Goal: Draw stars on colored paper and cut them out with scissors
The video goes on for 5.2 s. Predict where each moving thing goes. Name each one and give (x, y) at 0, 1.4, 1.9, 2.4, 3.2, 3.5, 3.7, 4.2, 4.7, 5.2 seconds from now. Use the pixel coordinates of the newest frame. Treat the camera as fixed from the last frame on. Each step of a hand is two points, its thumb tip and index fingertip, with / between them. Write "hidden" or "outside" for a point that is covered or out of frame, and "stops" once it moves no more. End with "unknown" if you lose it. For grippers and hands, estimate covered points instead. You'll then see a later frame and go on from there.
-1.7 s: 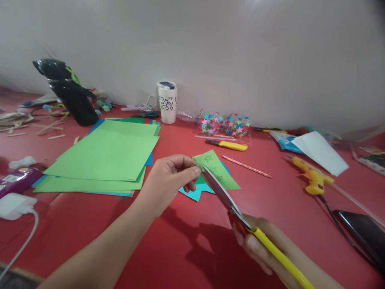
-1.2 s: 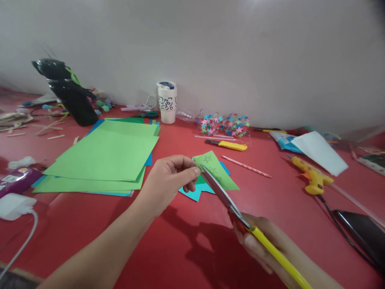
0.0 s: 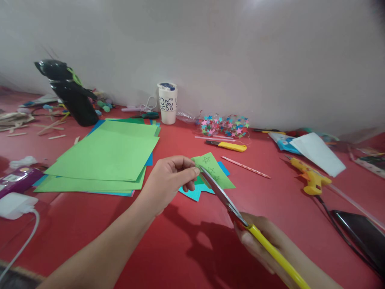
right hand: (240, 228)/(251, 243) (241, 231)/(251, 242) (244, 233)/(252, 242) (238, 228)/(244, 242) (235, 226)/(244, 245) (234, 225)/(244, 244) (234, 226)/(243, 242) (234, 225)/(244, 243) (233, 223)/(245, 242) (236, 230)/(245, 242)

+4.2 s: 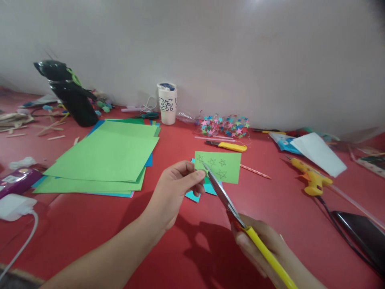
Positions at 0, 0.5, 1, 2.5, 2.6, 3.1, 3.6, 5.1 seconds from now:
small green paper with drawn stars: (218, 167) (218, 168) (218, 172) (206, 170) stops
left hand: (205, 171)/(202, 177) (205, 171)/(202, 178) (202, 170)/(198, 175) (197, 171)/(194, 172) (198, 171)/(194, 172) (200, 168)/(197, 171) (200, 168)/(197, 173) (201, 169)/(197, 176)
right hand: (234, 227)/(244, 245) (234, 225)/(246, 244) (236, 232)/(246, 244) (240, 240)/(246, 247) (238, 238)/(245, 247) (236, 231)/(245, 246) (242, 238)/(244, 248) (241, 232)/(248, 248)

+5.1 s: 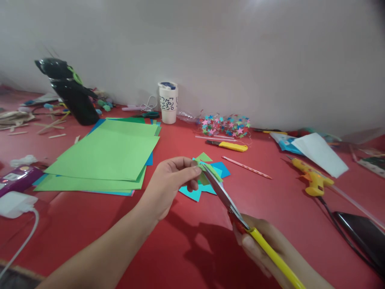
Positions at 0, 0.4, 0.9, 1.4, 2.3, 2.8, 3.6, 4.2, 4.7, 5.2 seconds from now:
small green paper with drawn stars: (207, 171) (207, 171) (207, 171) (207, 171) (209, 173) (210, 174) (214, 177) (218, 180) stops
left hand: (201, 168)/(198, 175) (202, 168)/(197, 174) (201, 168)/(196, 174) (200, 169)/(196, 176) (205, 173)/(201, 178) (206, 173)/(201, 179) (204, 173)/(202, 176) (206, 174)/(204, 178) stops
right hand: (241, 232)/(249, 248) (239, 232)/(250, 248) (240, 232)/(249, 250) (239, 231)/(249, 249) (242, 239)/(246, 246) (242, 240)/(249, 248) (243, 235)/(248, 244) (242, 236)/(249, 246) (237, 231)/(247, 247) (238, 231)/(247, 248)

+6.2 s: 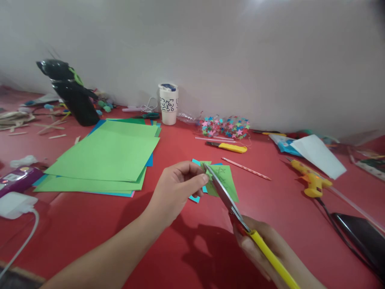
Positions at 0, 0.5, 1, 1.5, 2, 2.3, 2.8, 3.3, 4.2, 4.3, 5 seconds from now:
yellow-handled scissors: (247, 230) (248, 230) (245, 230) (244, 229) (246, 230) (248, 232) (248, 232) (248, 231) (247, 231) (247, 231) (258, 203)
small green paper with drawn stars: (221, 181) (223, 177) (221, 177) (211, 176) (212, 177) (213, 179) (214, 179) (218, 183) (218, 183) (218, 182) (231, 210)
left hand: (209, 176)/(205, 179) (209, 175)/(207, 178) (207, 175)/(205, 177) (198, 172)/(195, 176) (202, 173)/(199, 178) (203, 175)/(197, 176) (205, 177)/(200, 178) (210, 180)/(206, 181) (209, 181)/(205, 182) (209, 181)/(205, 182) (227, 202)/(219, 203)
right hand: (236, 232)/(246, 248) (240, 232)/(247, 248) (238, 235)/(244, 248) (234, 243)/(242, 248) (243, 238)/(249, 252) (245, 242)/(247, 257) (245, 240)/(245, 252) (242, 240)/(241, 253) (237, 236)/(244, 248) (238, 236)/(246, 249) (236, 210)/(244, 221)

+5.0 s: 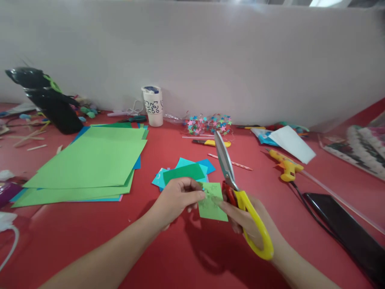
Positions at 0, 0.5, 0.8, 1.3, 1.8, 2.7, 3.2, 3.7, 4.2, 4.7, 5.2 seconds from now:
yellow-handled scissors: (236, 191) (256, 176) (254, 175) (231, 180) (225, 177) (242, 191) (229, 203) (227, 214) stops
small green paper with drawn stars: (212, 201) (228, 183) (228, 183) (210, 193) (200, 197) (204, 190) (171, 164) (168, 165) stops
small green paper star: (201, 195) (200, 206) stops
left hand: (208, 194)/(202, 196) (197, 199)/(198, 208) (189, 193)/(194, 182) (196, 180)/(198, 178) (197, 194)/(199, 196) (216, 201)/(214, 201) (184, 169)/(183, 177) (183, 169)/(185, 176) stops
right hand: (217, 201)/(226, 209) (235, 183)/(249, 197) (233, 183)/(246, 198) (217, 192)/(229, 205) (211, 189)/(218, 196) (221, 198)/(228, 209) (224, 222)/(224, 220) (222, 231)/(221, 232) (221, 230)/(220, 236) (221, 236)/(217, 234) (219, 228)/(219, 237)

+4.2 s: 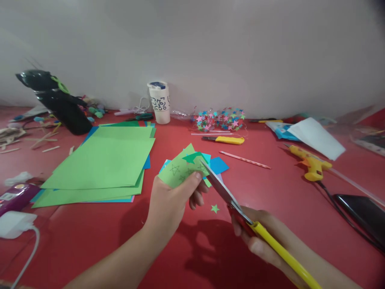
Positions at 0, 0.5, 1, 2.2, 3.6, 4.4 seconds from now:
right hand: (248, 243)/(243, 245) (248, 249)/(238, 242) (245, 239)/(241, 246) (243, 242)/(242, 245) (242, 239)/(248, 243) (244, 237)/(248, 241)

